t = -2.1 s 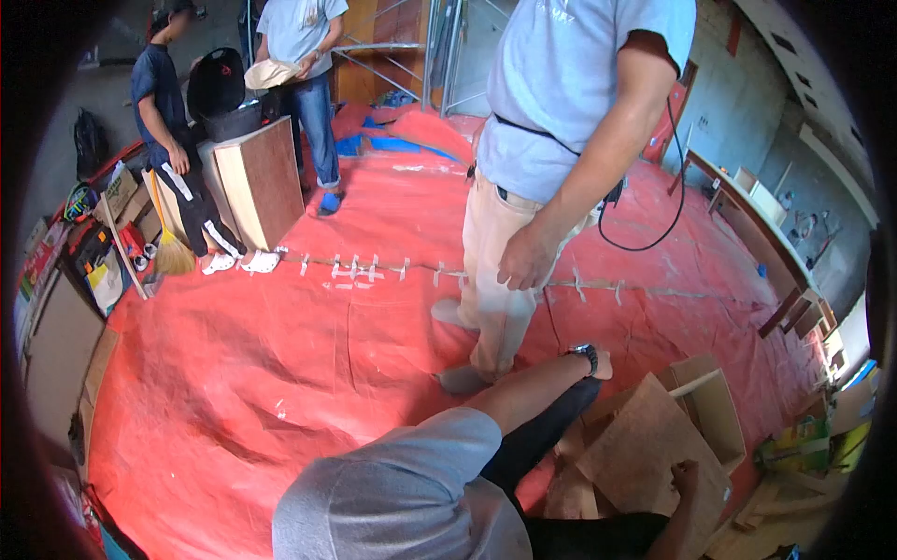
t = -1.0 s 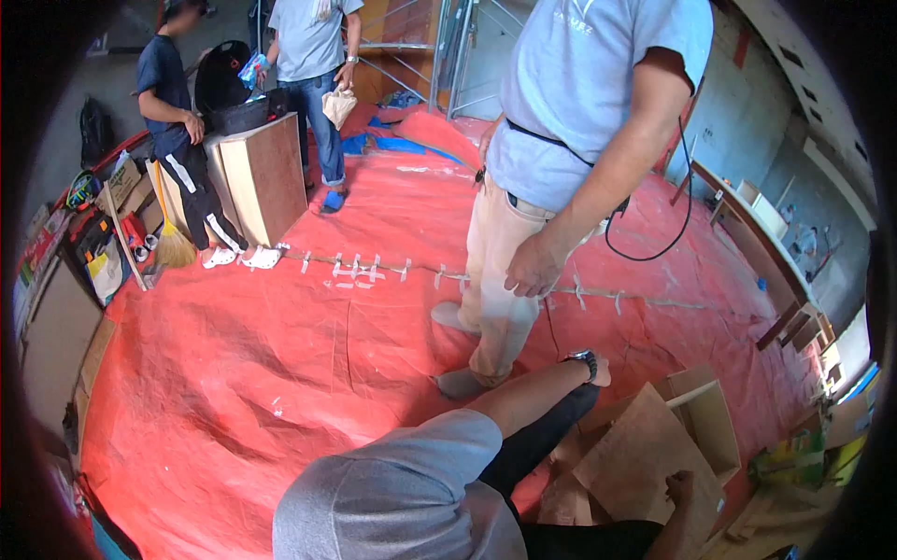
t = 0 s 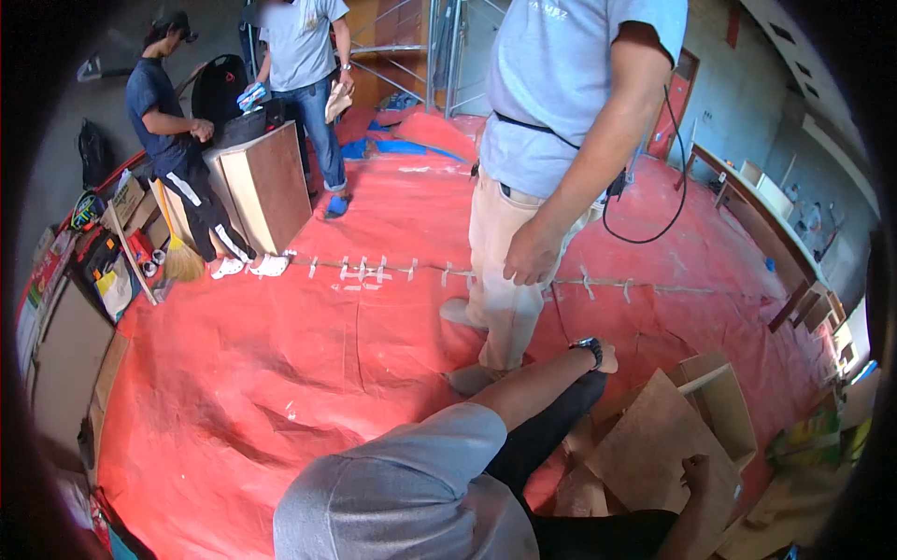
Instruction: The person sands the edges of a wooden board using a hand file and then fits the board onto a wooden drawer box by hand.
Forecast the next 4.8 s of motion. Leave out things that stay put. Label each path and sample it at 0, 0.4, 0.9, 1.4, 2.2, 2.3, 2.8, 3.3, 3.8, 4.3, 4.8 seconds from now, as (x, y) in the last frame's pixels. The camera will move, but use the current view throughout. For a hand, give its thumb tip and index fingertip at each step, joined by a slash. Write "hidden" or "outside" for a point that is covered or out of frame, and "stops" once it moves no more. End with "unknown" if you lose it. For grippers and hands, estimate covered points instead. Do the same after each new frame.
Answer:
left hand: (606, 368)/(602, 362) (610, 365)/(605, 357) (608, 366)/(602, 358) (607, 367)/(603, 361) (605, 365)/(600, 357) (606, 366)/(604, 358) (605, 363)/(599, 356) (606, 363)/(605, 351) (609, 365)/(606, 354) (589, 348)/(580, 347) (615, 353)/(615, 351)
right hand: (684, 463)/(687, 466) (681, 465)/(685, 468) (682, 465)/(684, 468) (683, 465)/(687, 467) (684, 463)/(687, 465) (683, 465)/(686, 469) (685, 469)/(689, 472) (688, 471)/(688, 476) (688, 469)/(689, 476) (704, 475)/(706, 473) (719, 518)/(716, 521)

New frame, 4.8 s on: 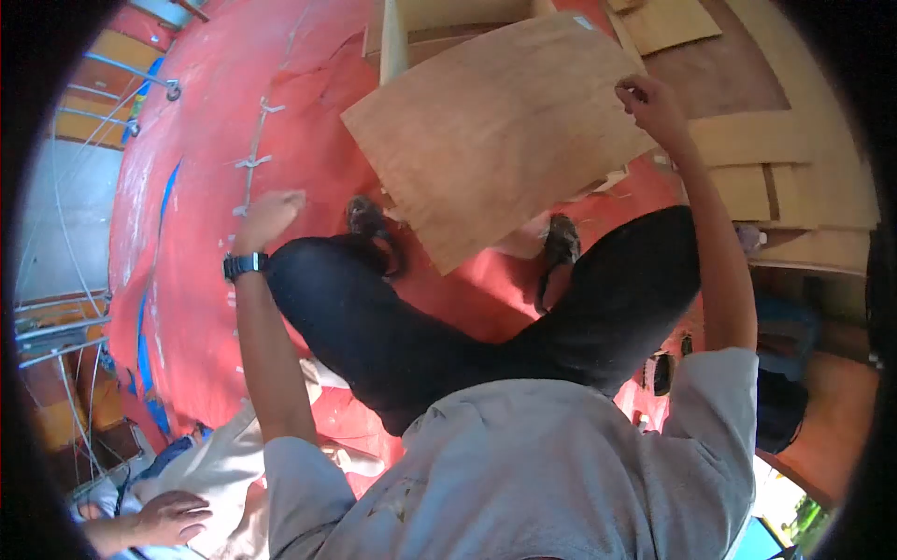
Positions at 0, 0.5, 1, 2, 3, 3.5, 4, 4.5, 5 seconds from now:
thin plywood board with white sticker: (498, 129) (507, 132) (497, 138) (480, 71) (481, 81) (481, 88) (481, 95) (486, 95) (492, 100)
left hand: (299, 206)/(300, 198) (379, 97)/(369, 88) (376, 79)/(371, 98) (379, 132)/(384, 145) (389, 138)/(380, 133) (392, 185)/(385, 133) (392, 187)/(382, 128) (389, 187)/(385, 123) (389, 188)/(387, 119)
right hand: (618, 89)/(620, 91) (506, 242)/(510, 246) (530, 215)/(546, 195) (579, 62)/(575, 69) (573, 70)/(572, 74) (566, 70)/(570, 76) (569, 76)/(576, 84) (563, 89)/(578, 94) (566, 91)/(581, 89)

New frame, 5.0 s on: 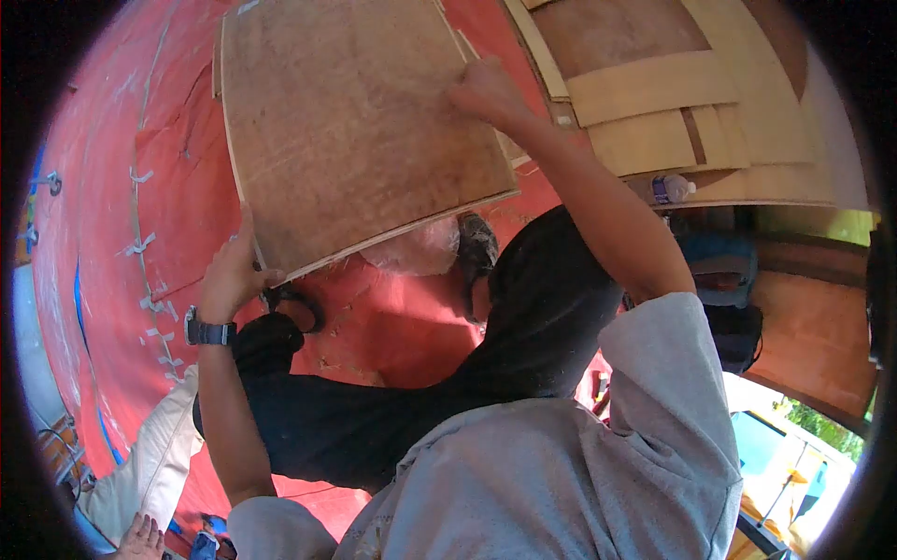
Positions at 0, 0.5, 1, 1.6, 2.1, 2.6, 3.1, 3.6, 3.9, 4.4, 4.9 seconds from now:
thin plywood board with white sticker: (360, 123) (354, 123) (346, 122) (345, 105) (336, 104) (349, 106) (373, 94) (376, 90) (369, 98) (364, 103) (350, 95)
left hand: (273, 277)/(243, 197) (287, 275)/(251, 199) (283, 274)/(250, 204) (283, 276)/(246, 201) (279, 272)/(243, 198) (284, 259)/(252, 196) (267, 146)/(244, 117) (290, 139)/(267, 112) (270, 141)/(239, 133) (264, 182)/(244, 187) (260, 186)/(253, 198)
right hand: (450, 90)/(469, 82) (446, 97)/(459, 94) (443, 93)/(448, 95) (452, 92)/(470, 88) (449, 80)/(456, 79) (460, 87)/(460, 81) (456, 100)/(466, 98) (456, 63)/(463, 58) (464, 74)/(463, 89) (475, 95)/(473, 101) (491, 129)/(491, 136)

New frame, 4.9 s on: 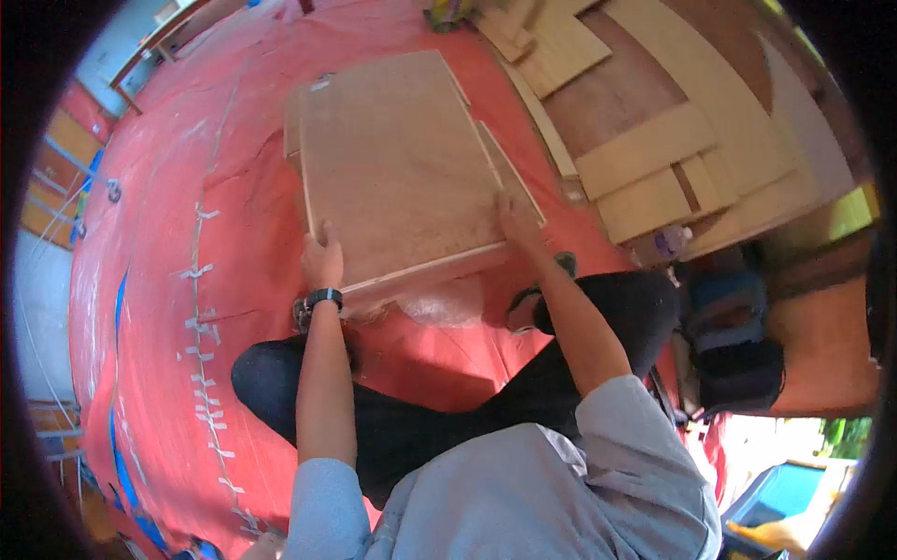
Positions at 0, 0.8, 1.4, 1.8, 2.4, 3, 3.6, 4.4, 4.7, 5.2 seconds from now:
thin plywood board with white sticker: (399, 165) (381, 170) (389, 179) (394, 165) (399, 161) (399, 174) (414, 192) (418, 195) (413, 195) (411, 200)
wooden drawer box: (402, 176) (391, 188) (395, 189) (393, 175) (394, 171) (396, 175) (409, 188) (414, 200) (407, 200) (398, 208)
left hand: (329, 223)/(319, 235) (322, 229)/(312, 244) (335, 256)/(323, 268) (349, 294)/(335, 290) (360, 316)/(347, 312) (371, 332)/(360, 311) (372, 329)/(364, 312) (372, 330)/(359, 298) (383, 323)/(368, 297) (394, 335)/(371, 336)
right hand: (501, 193)/(504, 202) (509, 216)/(511, 196) (511, 226)/(513, 229) (518, 227)/(515, 226) (503, 211)/(512, 191) (511, 232)/(516, 219) (515, 248)/(517, 242) (509, 228)/(514, 221) (507, 234)/(518, 221) (507, 244)/(524, 234)

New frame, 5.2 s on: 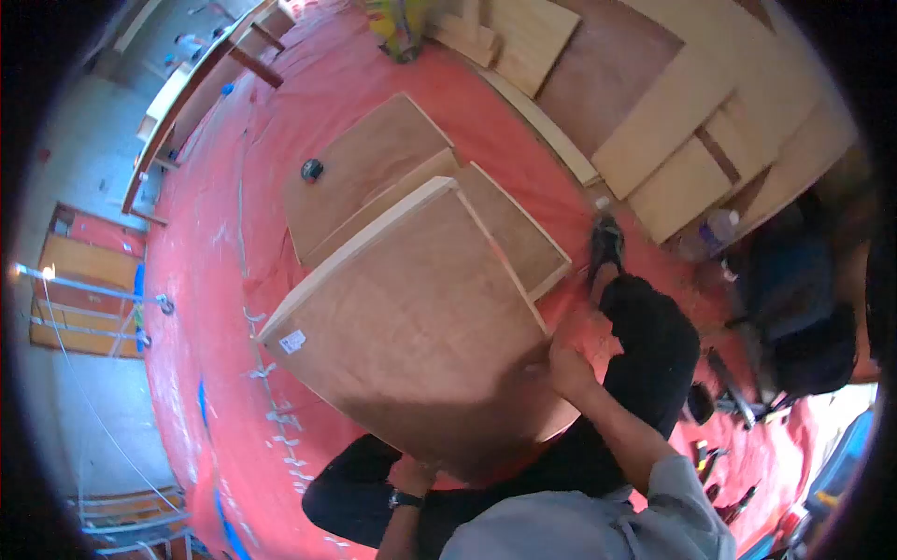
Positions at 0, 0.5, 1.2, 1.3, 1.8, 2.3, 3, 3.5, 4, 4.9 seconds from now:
thin plywood board with white sticker: (428, 333) (463, 324) (459, 323) (454, 323) (444, 321) (411, 328) (374, 327) (366, 327) (367, 330) (387, 353)
left hand: (445, 462)/(427, 459) (439, 274)/(420, 249) (471, 224)/(430, 200) (474, 224)/(428, 198) (473, 222)/(428, 196) (470, 225)/(425, 199) (351, 306)/(326, 279) (351, 308)/(324, 281) (347, 304)/(325, 283) (348, 308)/(316, 279)
right hand: (536, 370)/(554, 348) (529, 351)/(548, 303) (523, 351)/(535, 301) (522, 347)/(535, 298) (517, 344)/(530, 299) (515, 342)/(524, 299) (442, 225)/(426, 187) (439, 224)/(423, 197) (433, 214)/(422, 200) (447, 206)/(440, 200)

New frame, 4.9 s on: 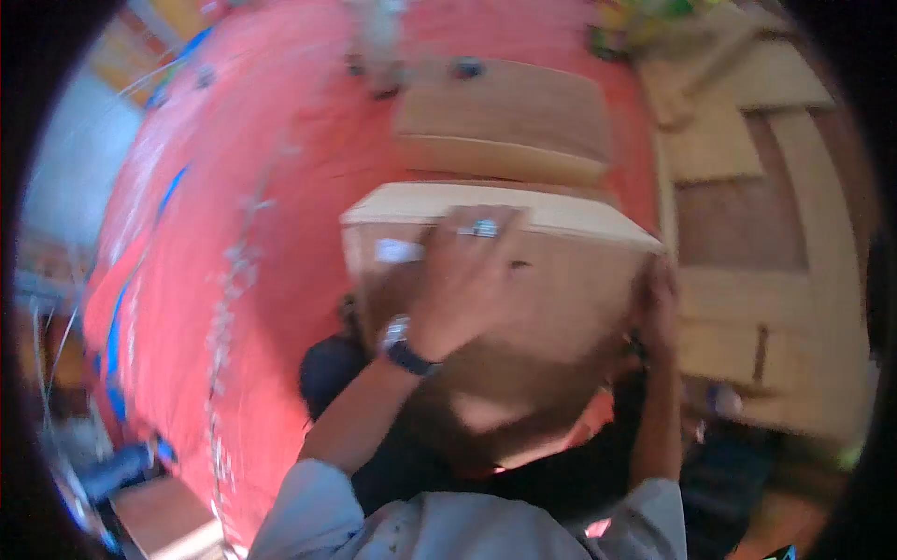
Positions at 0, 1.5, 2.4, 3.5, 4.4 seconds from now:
thin plywood board with white sticker: (505, 336) (589, 362) (591, 362) (568, 328) (537, 321)
left hand: (516, 267)/(522, 213) (645, 273)/(635, 240) (652, 275)/(648, 248) (573, 292)/(583, 237) (564, 280)/(573, 239)
right hand: (659, 263)/(642, 244) (646, 299)/(638, 281) (645, 298)/(636, 282) (645, 298)/(639, 284) (640, 299)/(631, 289)

